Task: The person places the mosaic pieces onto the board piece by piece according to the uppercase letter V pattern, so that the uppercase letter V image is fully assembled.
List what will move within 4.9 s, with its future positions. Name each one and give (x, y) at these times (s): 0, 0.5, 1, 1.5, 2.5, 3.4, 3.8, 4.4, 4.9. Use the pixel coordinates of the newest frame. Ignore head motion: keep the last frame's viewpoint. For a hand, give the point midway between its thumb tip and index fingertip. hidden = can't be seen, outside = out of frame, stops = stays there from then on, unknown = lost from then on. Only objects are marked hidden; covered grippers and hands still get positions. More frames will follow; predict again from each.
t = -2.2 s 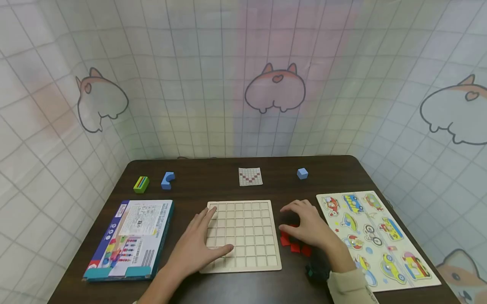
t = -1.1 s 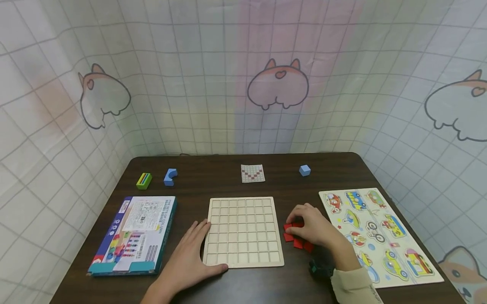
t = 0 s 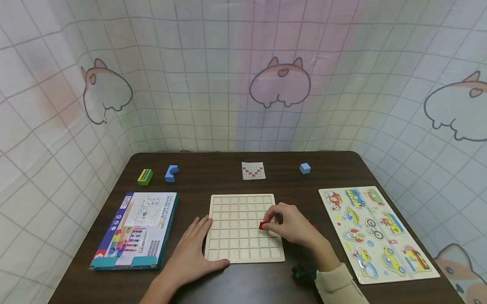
red square mosaic tile: (263, 225) (246, 234) (243, 241) stops
right hand: (262, 223) (247, 231) (242, 236) (243, 238) (243, 238) (273, 217) (280, 217) (283, 226) (284, 228)

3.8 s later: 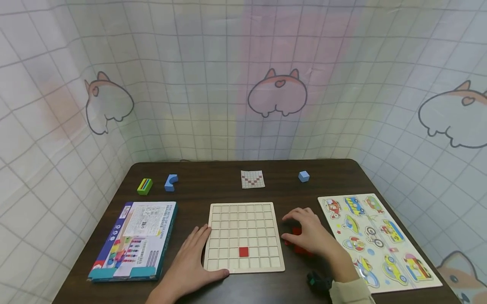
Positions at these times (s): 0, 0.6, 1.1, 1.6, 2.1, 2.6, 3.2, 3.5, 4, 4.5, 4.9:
red square mosaic tile: (289, 238) (289, 238) (287, 239) (283, 233) (274, 233) (265, 233) (250, 237) (242, 240) (233, 242) stops
right hand: (280, 225) (283, 234) (283, 236) (280, 231) (271, 231) (263, 231) (248, 234) (241, 237) (232, 240) stops

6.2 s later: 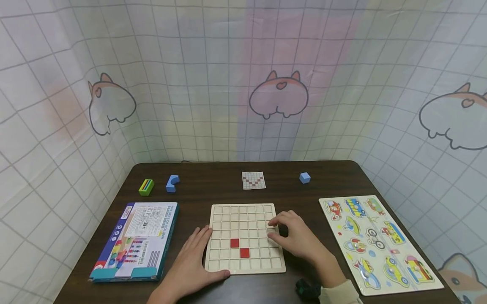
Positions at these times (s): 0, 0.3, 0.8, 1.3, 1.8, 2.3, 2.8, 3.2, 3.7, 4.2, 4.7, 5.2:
red square mosaic tile: (298, 233) (298, 233) (298, 233) (298, 232) (296, 232) (293, 230) (287, 230) (275, 230) (262, 233) (248, 234) (233, 232) (225, 233)
right hand: (266, 227) (274, 227) (288, 227) (292, 228) (291, 228) (288, 227) (281, 227) (270, 229) (259, 232) (246, 232) (230, 229) (223, 229)

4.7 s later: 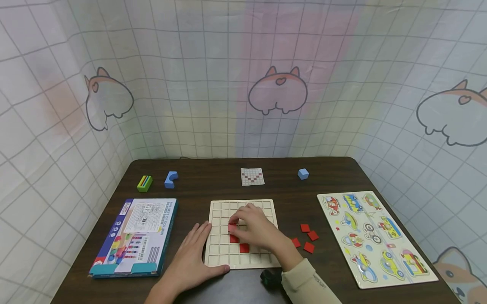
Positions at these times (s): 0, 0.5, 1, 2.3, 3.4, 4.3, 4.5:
right hand: (229, 225) (223, 225) (222, 227) (240, 227) (281, 232) (291, 239) (291, 241)

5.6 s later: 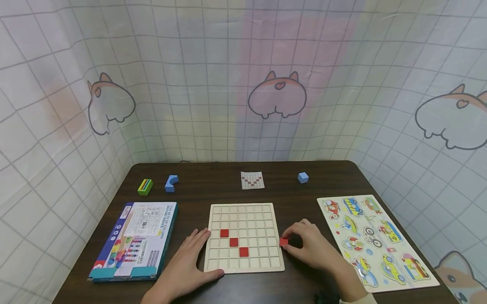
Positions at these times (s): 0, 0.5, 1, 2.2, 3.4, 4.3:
red square mosaic tile: (283, 242) (270, 238) (257, 232) (225, 225) (216, 224) (216, 225)
right hand: (280, 239) (268, 234) (255, 229) (223, 221) (216, 222) (229, 221)

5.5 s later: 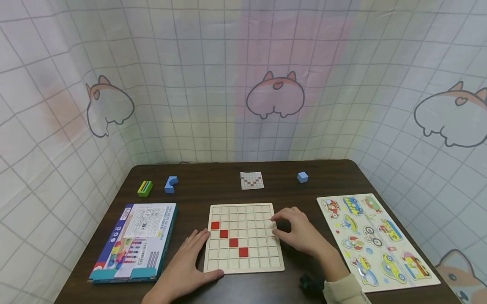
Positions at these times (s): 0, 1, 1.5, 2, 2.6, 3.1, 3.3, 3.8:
red square mosaic tile: (304, 231) (304, 231) (304, 232) (300, 231) (288, 230) (278, 234) (274, 235) (258, 240)
right hand: (270, 223) (293, 226) (298, 228) (294, 227) (283, 228) (273, 232) (269, 233) (255, 238)

